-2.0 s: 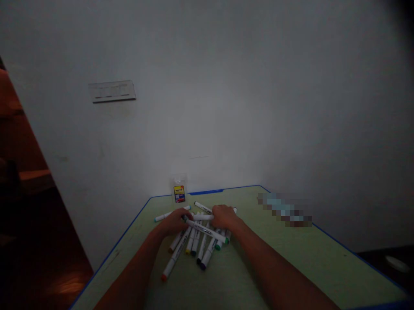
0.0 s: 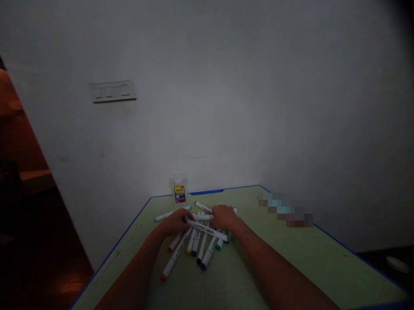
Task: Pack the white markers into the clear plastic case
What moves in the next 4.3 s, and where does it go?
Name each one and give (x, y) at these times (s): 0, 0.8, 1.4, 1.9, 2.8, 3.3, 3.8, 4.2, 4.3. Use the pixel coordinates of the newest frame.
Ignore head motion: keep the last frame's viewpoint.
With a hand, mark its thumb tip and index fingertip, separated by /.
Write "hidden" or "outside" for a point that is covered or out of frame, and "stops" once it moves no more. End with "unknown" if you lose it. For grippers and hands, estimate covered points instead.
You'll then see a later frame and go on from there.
right hand: (215, 221)/(214, 216) (215, 221)/(214, 217) (216, 221)/(212, 219) (214, 222)/(212, 220) (206, 222)/(206, 221) (207, 222)/(206, 222) (207, 222)/(205, 222) (208, 218)/(204, 215) (207, 217)/(203, 214)

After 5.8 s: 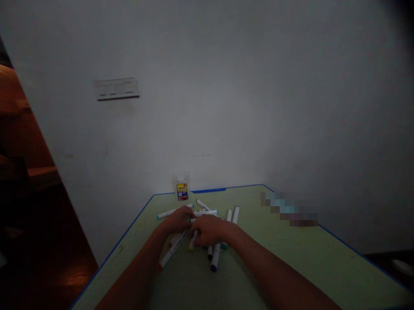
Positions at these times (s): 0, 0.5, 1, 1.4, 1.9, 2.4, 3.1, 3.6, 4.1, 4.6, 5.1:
white marker with green caps: (195, 220) (213, 224) (213, 223) (214, 222) (223, 223) (196, 220) (196, 220) (196, 219) stops
white marker with orange caps: (172, 251) (171, 253) (177, 254) (194, 251) (189, 246) (187, 245) (187, 245) (191, 244) stops
white marker with brown caps: (175, 238) (175, 238) (175, 238) (160, 224) (159, 225) (158, 226) hidden hidden hidden hidden hidden
right hand: (197, 245)/(191, 240) (191, 252)/(178, 244) (185, 253)/(179, 248) (192, 240)/(194, 239) (194, 233)/(196, 232) (200, 227)/(201, 227) (203, 236)/(199, 236) (200, 233)/(199, 233) (203, 228)/(203, 227) (204, 229)/(204, 227) (206, 229)/(205, 227)

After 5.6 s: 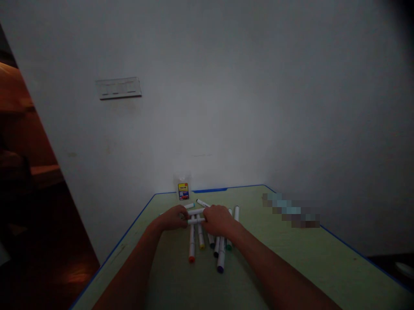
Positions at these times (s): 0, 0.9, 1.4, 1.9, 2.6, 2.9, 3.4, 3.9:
white marker with green caps: (199, 220) (198, 218) (199, 217) (209, 215) (201, 217) (200, 217) (200, 217) (192, 217)
white marker with navy caps: (221, 253) (221, 253) (223, 254) (224, 255) (230, 255) (230, 251) stops
left hand: (185, 226)/(189, 220) (194, 224)/(194, 219) (194, 224)/(194, 218) (194, 223)/(193, 218) (192, 222)/(193, 217) (192, 222)/(193, 217) (192, 221)/(193, 217) (189, 215)/(191, 218)
right hand: (206, 221)/(207, 220) (204, 229)/(205, 226) (208, 228)/(206, 225) (203, 236)/(200, 233) (209, 226)/(207, 224) (208, 224)/(208, 222) (208, 220)/(208, 219) (202, 212)/(203, 211)

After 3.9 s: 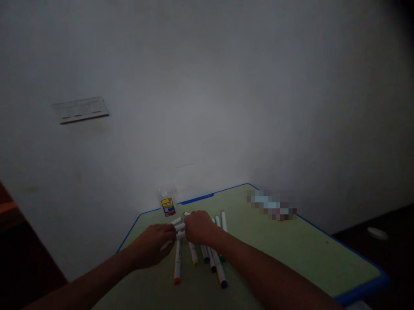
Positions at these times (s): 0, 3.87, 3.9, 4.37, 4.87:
white marker with green caps: (182, 233) (195, 229) stops

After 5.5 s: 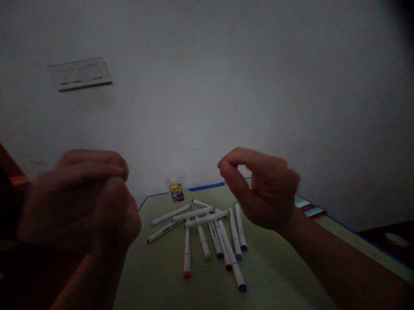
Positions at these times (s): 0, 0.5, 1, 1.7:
right hand: (226, 174)/(222, 187) (218, 191)/(223, 202) (221, 210)/(233, 218) (223, 206)/(235, 215)

